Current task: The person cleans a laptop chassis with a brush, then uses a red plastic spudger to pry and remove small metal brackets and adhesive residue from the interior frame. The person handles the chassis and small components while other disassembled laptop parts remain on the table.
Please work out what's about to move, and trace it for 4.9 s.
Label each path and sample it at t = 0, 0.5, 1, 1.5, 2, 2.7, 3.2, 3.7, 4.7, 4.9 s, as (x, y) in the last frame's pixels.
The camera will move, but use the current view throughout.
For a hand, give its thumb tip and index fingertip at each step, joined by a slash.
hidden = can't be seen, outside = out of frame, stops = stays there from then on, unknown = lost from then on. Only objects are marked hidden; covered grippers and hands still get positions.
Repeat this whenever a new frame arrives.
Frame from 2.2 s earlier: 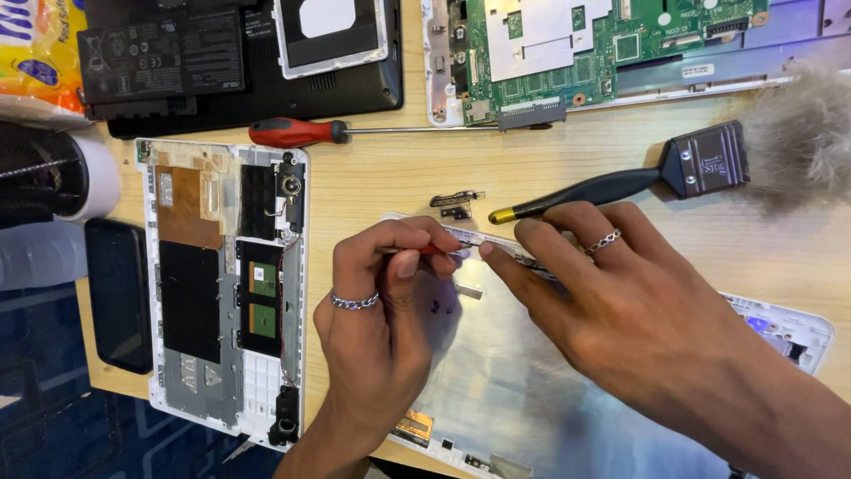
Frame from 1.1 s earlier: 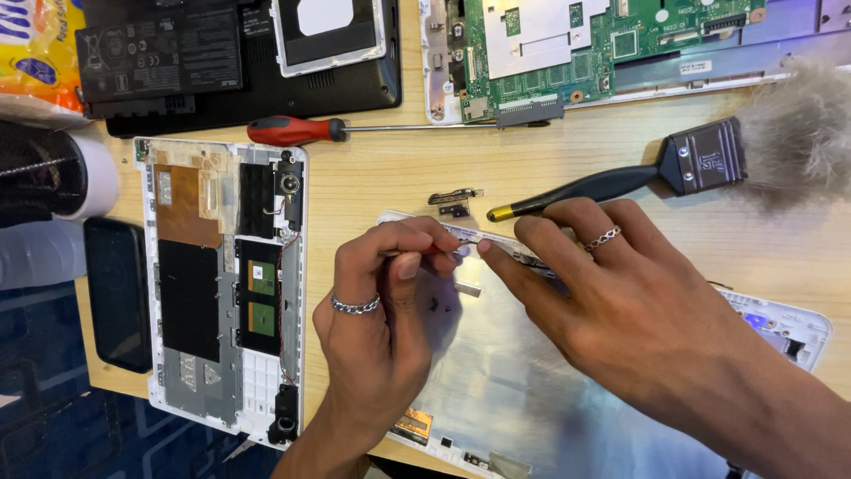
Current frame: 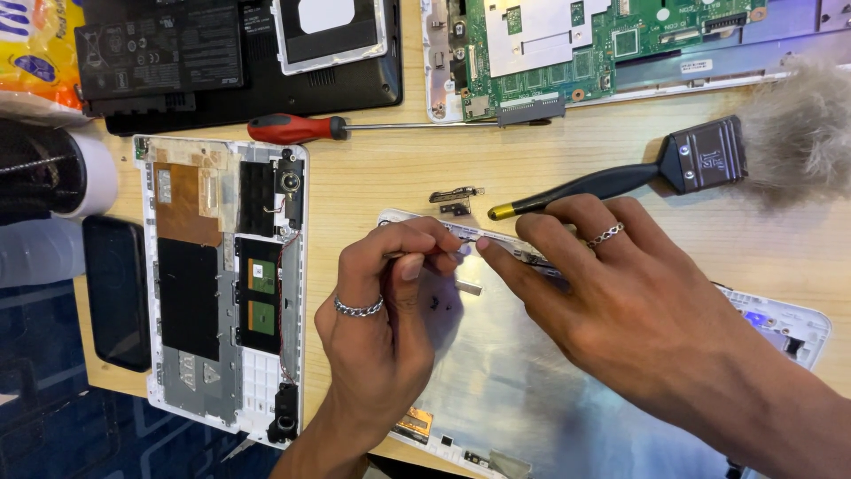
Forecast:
small red spudger with metal tips: (428, 253) (430, 254) (442, 265) (407, 238) (411, 267) (433, 240) (438, 243) (457, 254) (436, 245) (439, 244)
left hand: (408, 261)/(426, 244) (411, 262)/(430, 243) (425, 269)/(447, 260) (400, 253)/(416, 202) (410, 275)/(442, 256) (446, 243)/(444, 243) (444, 246)/(448, 241) (467, 258)/(471, 254) (443, 249)/(450, 241) (444, 252)/(452, 243)
right hand: (542, 285)/(489, 237) (542, 283)/(489, 238) (542, 284)/(483, 229) (540, 270)/(485, 236) (531, 272)/(508, 256) (533, 254)/(530, 259) (540, 254)/(530, 259) (529, 268)/(501, 246) (537, 268)/(493, 245) (535, 268)/(492, 245)

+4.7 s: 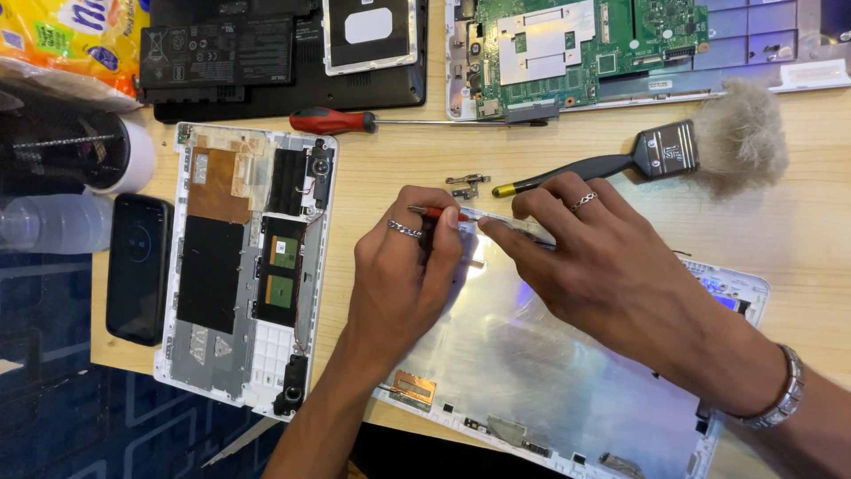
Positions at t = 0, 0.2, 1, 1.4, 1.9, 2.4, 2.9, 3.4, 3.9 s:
small red spudger with metal tips: (441, 214) (444, 213) (419, 214) (444, 220) (445, 218) (428, 220) (413, 218) (411, 210) (399, 204)
left hand: (448, 216)/(453, 214) (449, 217)/(455, 216) (424, 212)/(432, 211) (451, 220)/(455, 221) (452, 220)/(457, 221) (434, 219)/(438, 220) (422, 217)/(425, 224) (416, 211)/(424, 215) (406, 206)/(417, 213)

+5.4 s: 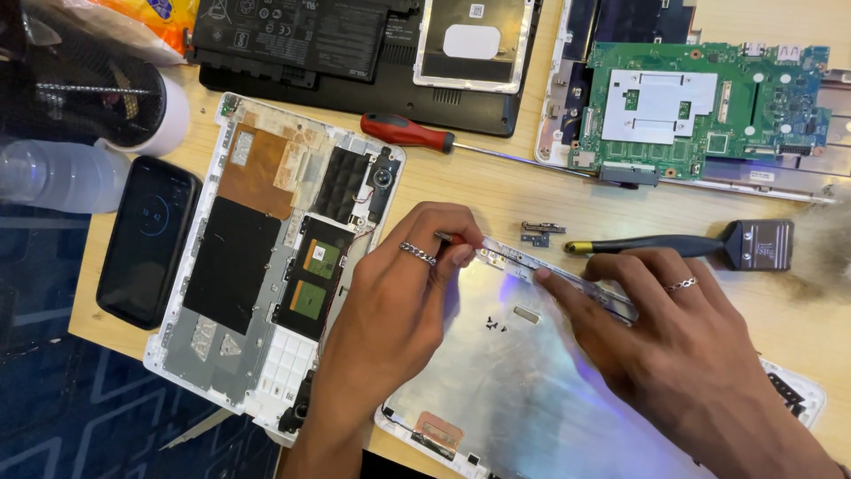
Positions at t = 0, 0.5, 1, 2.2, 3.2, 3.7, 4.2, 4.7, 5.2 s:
small red spudger with metal tips: (456, 241) (454, 237) (471, 251) (466, 238) (462, 240) (432, 228) stops
left hand: (462, 243)/(478, 243) (460, 238)/(475, 239) (467, 260)/(489, 240) (472, 238)/(483, 237) (464, 239)/(480, 236) (441, 228)/(445, 229) (440, 228)/(450, 227) (446, 230)/(452, 234) (442, 230)/(448, 235)

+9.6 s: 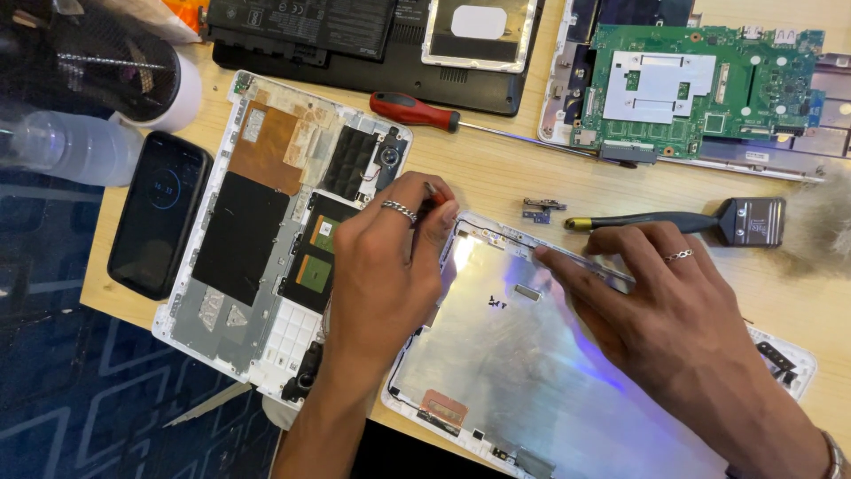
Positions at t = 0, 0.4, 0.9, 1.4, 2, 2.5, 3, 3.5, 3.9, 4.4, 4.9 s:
small red spudger with metal tips: (437, 197) (438, 208) (446, 209) (444, 204) (449, 206) (426, 219) (429, 218) (433, 222) (428, 227) (426, 213) (431, 313)
left hand: (449, 200)/(448, 212) (447, 210)/(454, 216) (458, 209)/(462, 215) (455, 207)/(462, 210) (454, 213)/(461, 222) (433, 225)/(435, 231) (439, 225)/(439, 231) (441, 229)/(442, 232) (437, 226)/(441, 224) (433, 218)/(442, 211) (435, 317)/(443, 305)
right hand: (565, 291)/(542, 248) (568, 292)/(540, 244) (567, 290)/(539, 243) (568, 289)/(543, 245) (573, 283)/(545, 248) (569, 275)/(540, 246) (567, 268)/(538, 241) (566, 272)/(539, 240) (563, 266)/(538, 240) (576, 279)/(544, 240) (583, 277)/(558, 247)

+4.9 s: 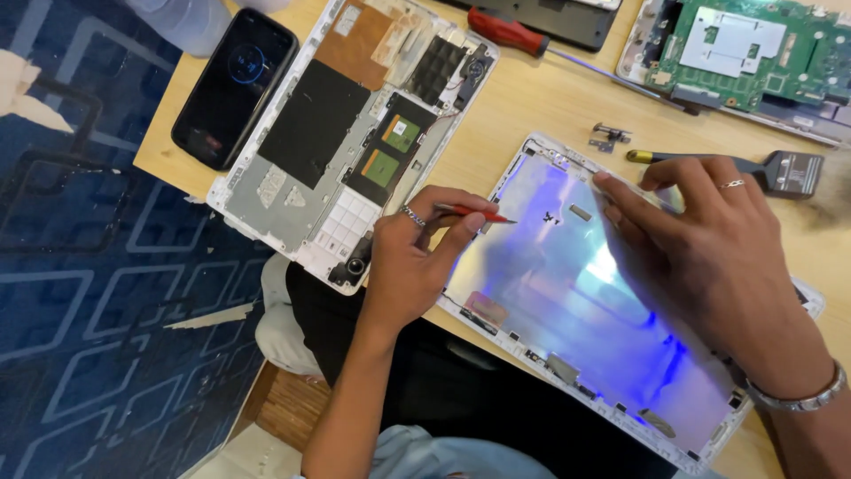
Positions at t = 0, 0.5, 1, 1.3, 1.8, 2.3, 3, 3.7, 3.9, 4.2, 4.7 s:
small red spudger with metal tips: (475, 213) (430, 223) (394, 261) (400, 256) (394, 269) (394, 274) (400, 281) (402, 281) (403, 274) (402, 256) (394, 238)
left hand: (479, 216)/(486, 209) (432, 226)/(444, 210) (398, 265)/(395, 248) (406, 263)/(404, 247) (401, 273)/(394, 261) (400, 275)/(394, 265) (407, 278)/(404, 272) (409, 277)/(403, 272) (407, 276)/(400, 267) (408, 259)/(395, 250) (395, 235)/(384, 234)
right hand: (609, 215)/(594, 182) (620, 212)/(600, 174) (623, 197)/(600, 166) (628, 198)/(602, 164) (630, 197)/(602, 163) (627, 197)/(602, 169) (621, 198)/(599, 168) (619, 201)/(598, 173) (617, 200)/(596, 173) (616, 198)/(596, 173) (606, 198)/(592, 173)

